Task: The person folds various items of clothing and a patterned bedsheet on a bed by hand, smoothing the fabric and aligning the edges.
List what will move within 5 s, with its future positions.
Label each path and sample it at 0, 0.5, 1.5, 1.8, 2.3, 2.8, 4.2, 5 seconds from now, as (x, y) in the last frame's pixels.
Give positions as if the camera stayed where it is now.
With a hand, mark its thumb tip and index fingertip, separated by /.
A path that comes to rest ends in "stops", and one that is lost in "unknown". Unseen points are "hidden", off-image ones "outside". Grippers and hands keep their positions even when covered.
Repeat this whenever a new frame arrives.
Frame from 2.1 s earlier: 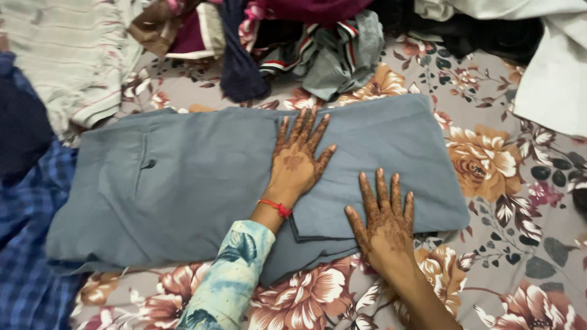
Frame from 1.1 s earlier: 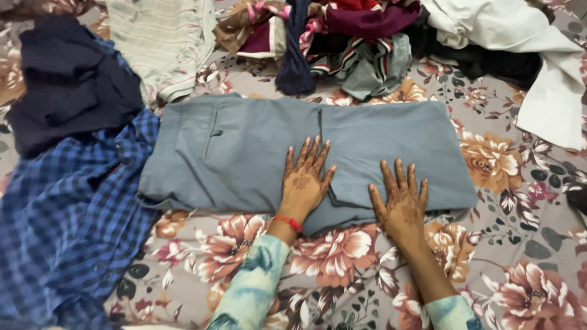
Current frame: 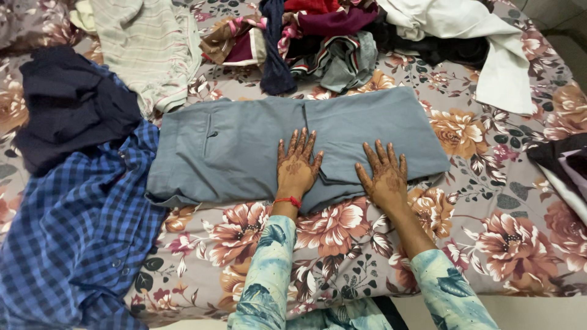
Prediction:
grey-blue trousers: (295, 148) (295, 148) (366, 145) (429, 128) (441, 135) (380, 135) (367, 127) (281, 148)
left hand: (321, 154)/(313, 131) (315, 152)/(311, 133) (417, 59)/(406, 44) (524, 40)/(522, 30) (504, 50)/(502, 49) (400, 95)/(399, 93) (409, 58)/(416, 55) (278, 103)/(292, 100)
right hand: (357, 167)/(366, 143) (324, 187)/(334, 152) (510, 116)/(506, 129) outside outside (440, 155)/(441, 144) (468, 144)/(477, 127) (292, 185)/(286, 166)

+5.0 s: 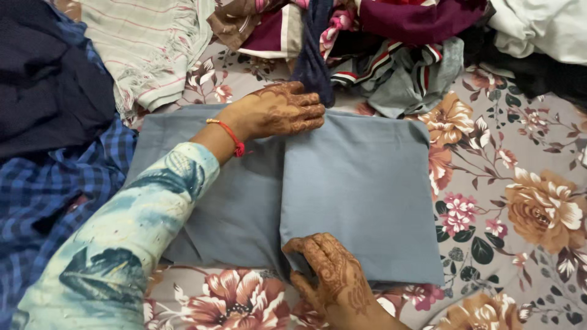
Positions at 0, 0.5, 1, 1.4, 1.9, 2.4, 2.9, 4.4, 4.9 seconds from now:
grey-blue trousers: (289, 197) (269, 199) (269, 199) (269, 199) (269, 199) (269, 199) (253, 213) (351, 213) (359, 206)
left hand: (299, 124)/(318, 123) (284, 153)/(300, 127) (248, 184)/(243, 148) (223, 205)/(214, 172) (269, 226)/(240, 186) (226, 240)/(188, 209) (144, 248)/(58, 255) (391, 323)/(409, 285) (381, 315)/(409, 285)
right hand: (291, 274)/(288, 245) (264, 259)/(272, 225) (235, 279)/(252, 220) (268, 235)/(277, 191) (270, 140)/(269, 115) (186, 134)/(184, 100) (177, 140)/(178, 115) (407, 216)/(423, 179) (409, 139)/(422, 139)

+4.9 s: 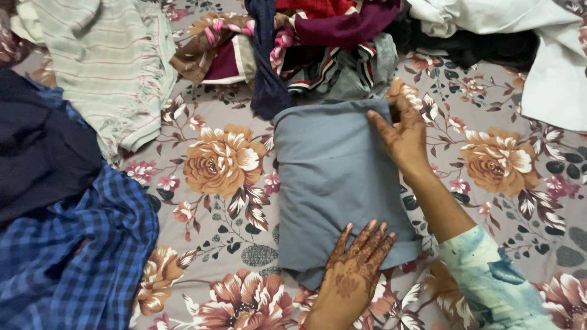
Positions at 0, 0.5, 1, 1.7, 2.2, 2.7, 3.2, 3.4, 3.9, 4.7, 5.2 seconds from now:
grey-blue trousers: (339, 183) (335, 183) (338, 181) (334, 196) (333, 199) (367, 173) (367, 195) (364, 196) (365, 196) (375, 199) (582, 208)
left hand: (376, 267)/(391, 234) (276, 139)/(264, 126) (281, 103)/(278, 106) (324, 138)/(323, 117) (299, 126)/(255, 107) (317, 111)/(287, 98) (247, 166)/(264, 160) (275, 182)/(269, 177) (296, 172)/(286, 174) (318, 182)/(304, 175) (512, 137)/(512, 137)
right hand: (366, 116)/(377, 113) (324, 214)/(332, 197) (305, 266)/(307, 259) (359, 228)/(366, 196) (375, 201)/(393, 180) (422, 186)/(440, 142) (403, 256)/(383, 235) (428, 222)/(424, 203) (429, 200)/(456, 188) (468, 214)/(464, 195) outside

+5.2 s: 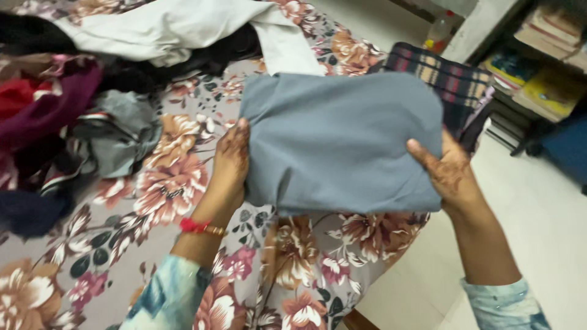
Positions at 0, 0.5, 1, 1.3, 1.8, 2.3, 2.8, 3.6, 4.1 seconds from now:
grey-blue trousers: (339, 142) (449, 73) (448, 78) (384, 100) stops
red, purple and brown patterned cloth: (41, 101) (41, 101) (41, 101) (41, 101) (41, 101) (41, 101) (42, 133) (61, 117) (19, 124)
left hand: (242, 133)/(250, 129) (360, 37)/(360, 55) (416, 77)/(418, 45) (402, 90)/(397, 62) (286, 144)/(281, 117) (128, 162)/(99, 128) (95, 181)/(64, 164) outside unknown
right hand: (407, 145)/(410, 122) (514, 94)/(530, 73) (460, 83)/(503, 46) (423, 99)/(442, 68) (422, 101)/(441, 72) (210, 129)/(213, 103) (78, 136)/(42, 87) outside outside

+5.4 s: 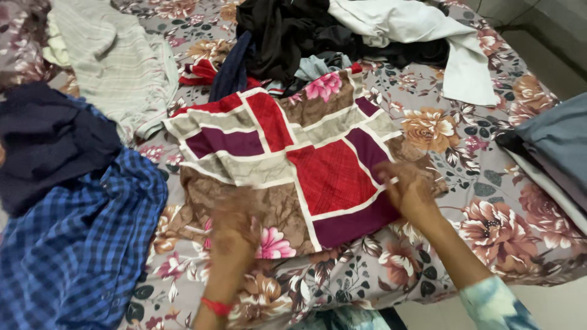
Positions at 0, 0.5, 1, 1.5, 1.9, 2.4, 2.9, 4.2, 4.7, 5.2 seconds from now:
red, purple and brown patterned cloth: (293, 165) (296, 154) (296, 146) (310, 138) (309, 149) (314, 150) (321, 152) (311, 163) stops
left hand: (264, 221)/(249, 198) (221, 193)/(198, 170) (355, 126)/(352, 101) (401, 160)/(397, 129) (411, 186)/(407, 152) (417, 201)/(407, 163) (400, 187)/(387, 158) (300, 192)/(283, 167) (290, 194)/(270, 167) (230, 203)/(215, 182)
right hand: (383, 182)/(382, 171) (435, 163)/(436, 153) (385, 87)/(384, 72) (415, 56)/(418, 52) (425, 146)/(435, 144) (461, 152)/(466, 148) (479, 160)/(475, 153) (355, 184)/(358, 157) (331, 188)/(338, 157) (277, 222)/(277, 210)

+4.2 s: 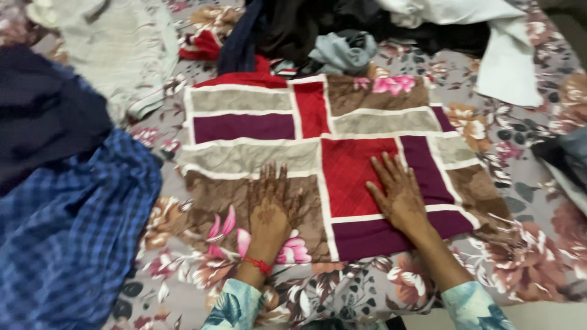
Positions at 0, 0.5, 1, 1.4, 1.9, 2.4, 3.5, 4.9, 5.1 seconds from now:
red, purple and brown patterned cloth: (326, 165) (326, 165) (326, 165) (321, 164) (322, 166) (326, 161) (330, 159) (340, 193) (339, 193)
left hand: (309, 192)/(292, 164) (297, 193)/(278, 163) (233, 197)/(219, 173) (180, 216)/(166, 201) (189, 214)/(175, 194) (208, 194)/(190, 172) (340, 94)/(352, 72) (347, 268)/(361, 230) (349, 269)/(362, 231)
right hand: (368, 187)/(375, 158) (341, 189)/(353, 157) (281, 222)/(282, 210) (253, 245)/(250, 232) (247, 256)/(245, 238) (256, 216)/(255, 178) (382, 96)/(379, 82) (518, 220)/(521, 212) (531, 228)/(530, 214)

